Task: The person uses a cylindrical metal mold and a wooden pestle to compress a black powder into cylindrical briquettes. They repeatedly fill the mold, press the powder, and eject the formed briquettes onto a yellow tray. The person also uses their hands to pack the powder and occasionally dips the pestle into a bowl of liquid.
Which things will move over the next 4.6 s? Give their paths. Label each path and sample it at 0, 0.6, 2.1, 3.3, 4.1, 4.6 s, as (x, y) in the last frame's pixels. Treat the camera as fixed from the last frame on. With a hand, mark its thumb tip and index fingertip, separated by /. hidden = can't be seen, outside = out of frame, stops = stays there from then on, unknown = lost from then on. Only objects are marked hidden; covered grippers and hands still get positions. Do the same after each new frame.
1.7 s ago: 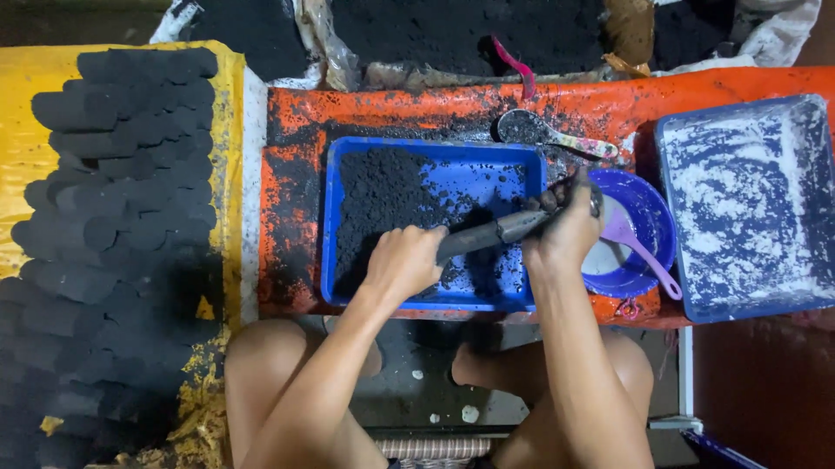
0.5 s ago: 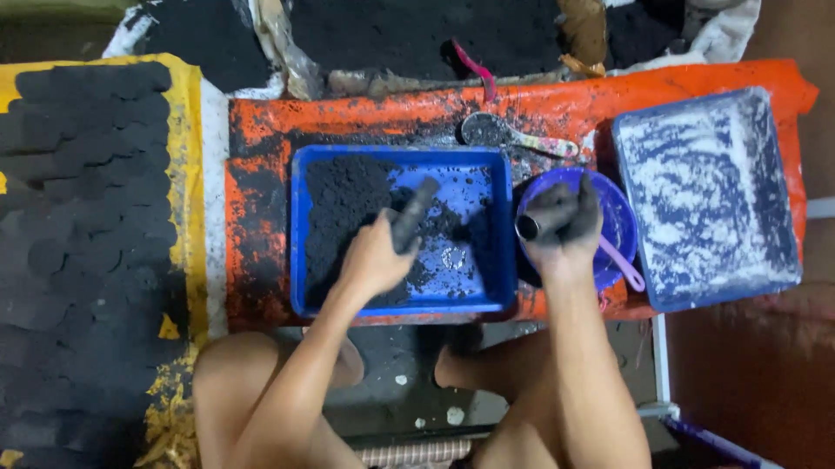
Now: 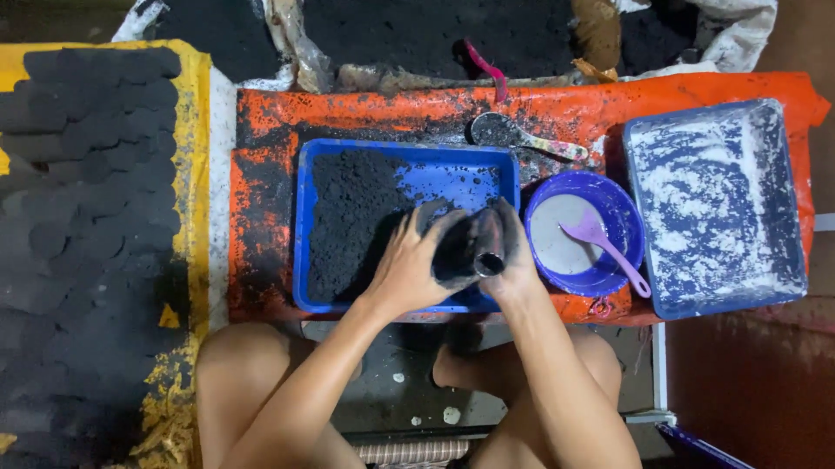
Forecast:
cylindrical metal mold: (488, 245) (424, 224) (391, 231) (396, 221) stops
left hand: (466, 282)/(461, 210) (414, 242)/(421, 200) (392, 243)/(398, 217) (393, 234)/(400, 212) (387, 227)/(404, 215) (382, 228)/(401, 206)
right hand: (493, 181)/(483, 210) (450, 257)/(447, 234) (437, 260)/(415, 233) (414, 254)/(420, 236) (413, 250)/(410, 237) (421, 244)/(419, 233)

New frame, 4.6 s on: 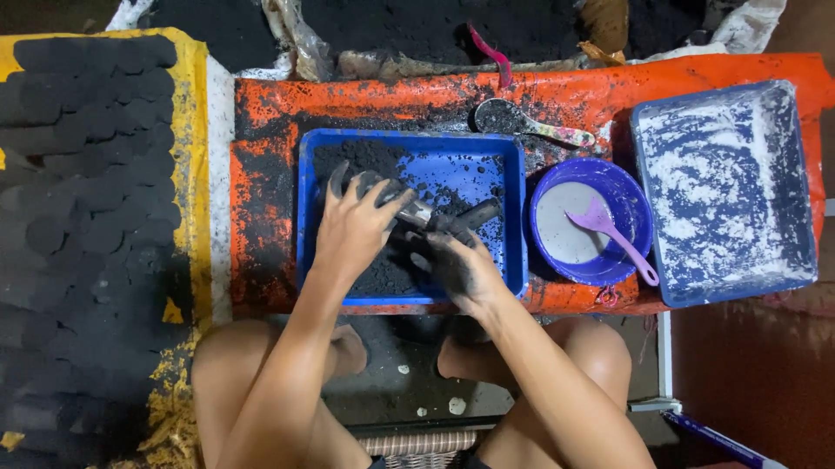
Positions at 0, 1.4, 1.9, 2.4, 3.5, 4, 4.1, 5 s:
cylindrical metal mold: (402, 206) (385, 186) (386, 200) (392, 201) (349, 197) (382, 192) (375, 197) (407, 206)
left hand: (387, 219)/(407, 196) (378, 171)/(400, 172) (374, 167)/(393, 180) (377, 172)/(388, 179) (338, 169)/(354, 176) (381, 154)/(374, 160) (380, 158)/(373, 168) (399, 172)/(401, 181)
right hand: (429, 234)/(426, 223) (414, 253)/(405, 220) (394, 275)/(407, 236) (407, 281)/(384, 254) (381, 289)/(366, 248) (423, 246)/(422, 227) (401, 265)/(407, 254) (399, 272)/(408, 267)

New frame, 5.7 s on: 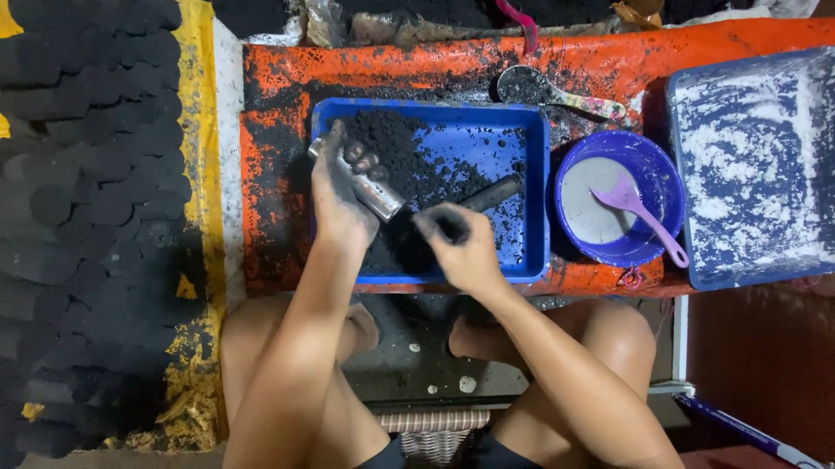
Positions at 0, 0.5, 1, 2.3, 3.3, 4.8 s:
cylindrical metal mold: (361, 184) (378, 190) (392, 182) (425, 203) (410, 208) (386, 200)
left hand: (340, 123)/(340, 146) (368, 138)/(360, 160) (373, 136)/(388, 147) (427, 219)/(432, 186) (408, 205)/(429, 186) (381, 198)/(397, 191)
right hand: (413, 215)/(415, 223) (426, 246)/(407, 225) (431, 238)/(408, 211) (436, 229)/(441, 183) (444, 250)/(444, 224) (432, 231)/(423, 217)

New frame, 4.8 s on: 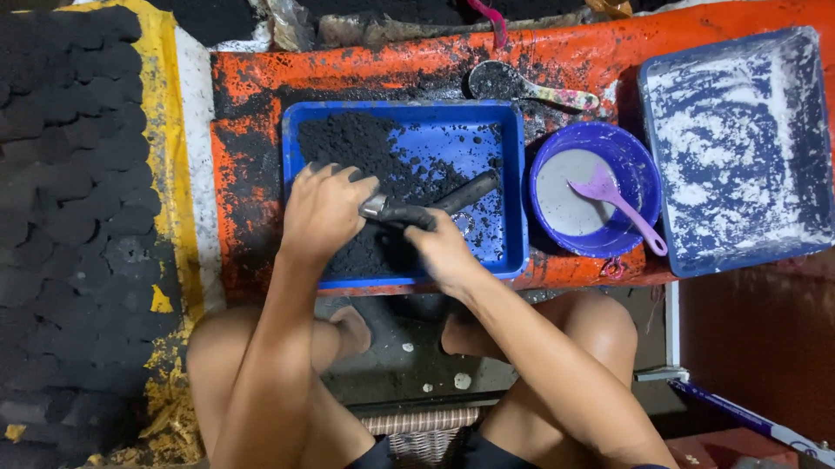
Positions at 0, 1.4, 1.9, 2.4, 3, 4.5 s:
cylindrical metal mold: (360, 203) (359, 222) (359, 221) (371, 205) (375, 189) (380, 198)
left hand: (355, 202)/(371, 193) (376, 247)/(379, 211) (375, 241)/(374, 208) (369, 216)/(378, 195) (391, 196)/(389, 171) (379, 196)/(390, 184)
right hand: (408, 232)/(399, 218) (416, 240)/(393, 233) (400, 250)/(386, 234) (404, 226)/(401, 218) (423, 201)/(417, 193) (419, 199)/(416, 188)

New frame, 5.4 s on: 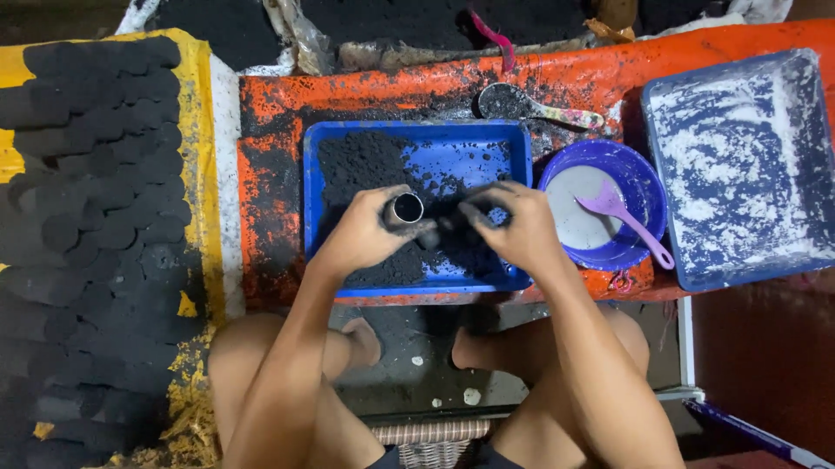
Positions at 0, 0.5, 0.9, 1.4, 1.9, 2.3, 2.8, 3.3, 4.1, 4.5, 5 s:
cylindrical metal mold: (404, 211) (432, 220) (459, 176) (470, 166) (503, 167) (494, 161) (484, 159) stops
blackened wooden pestle: (450, 225) (450, 225) (450, 225) (450, 225) (450, 225) (450, 225) (450, 225) (465, 216) (467, 206) (469, 194) (481, 188)
left hand: (429, 233)/(422, 214) (436, 250)/(427, 224) (425, 204)/(411, 197) (418, 193)/(407, 189) (398, 183)/(401, 180) (404, 205)/(386, 185) (422, 233)/(403, 194) (432, 252)/(433, 218) (432, 242)/(429, 209) (431, 236)/(427, 199) (425, 227)/(421, 192)
right hand: (465, 211)/(467, 203) (441, 235)/(445, 223) (495, 179)/(495, 181) (503, 168)/(504, 173) (497, 184)/(495, 175) (483, 178)/(489, 168) (503, 192)/(514, 180) (477, 268)/(477, 258) (459, 255)/(466, 226) (432, 263)/(437, 257) (432, 240)/(440, 231)

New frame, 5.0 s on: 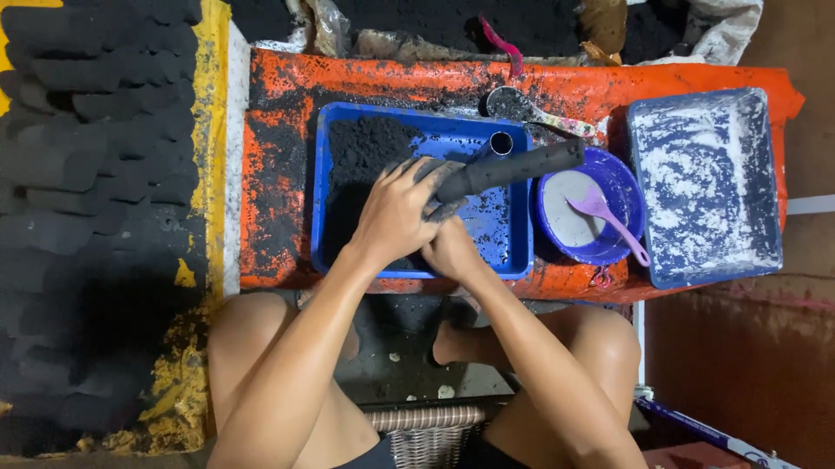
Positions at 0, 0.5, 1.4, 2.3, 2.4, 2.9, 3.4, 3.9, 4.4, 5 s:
cylindrical metal mold: (494, 147) (494, 147) (494, 147) (494, 147) (494, 147) (494, 147) (494, 147) (494, 147) (489, 155) (487, 169)
blackened wooden pestle: (506, 171) (535, 197) (554, 188) (560, 185) (553, 186) (530, 199) (506, 213) hidden hidden hidden
left hand: (449, 205)/(449, 170) (469, 250)/(464, 203) (391, 204)/(381, 177) (380, 187)/(374, 173) (386, 185)/(378, 178) (380, 192)/(369, 157) (391, 172)/(384, 176) (383, 185)/(377, 148) (422, 199)/(398, 144) (391, 196)/(382, 161)
right hand: (437, 225)/(445, 217) (515, 193)/(523, 192) (532, 190)/(559, 172) (549, 177)/(570, 161) (544, 181)/(566, 162) (515, 210)/(540, 180) (498, 227)/(520, 195) (491, 187)/(536, 152) (481, 168)/(496, 152) (473, 187)/(491, 165)

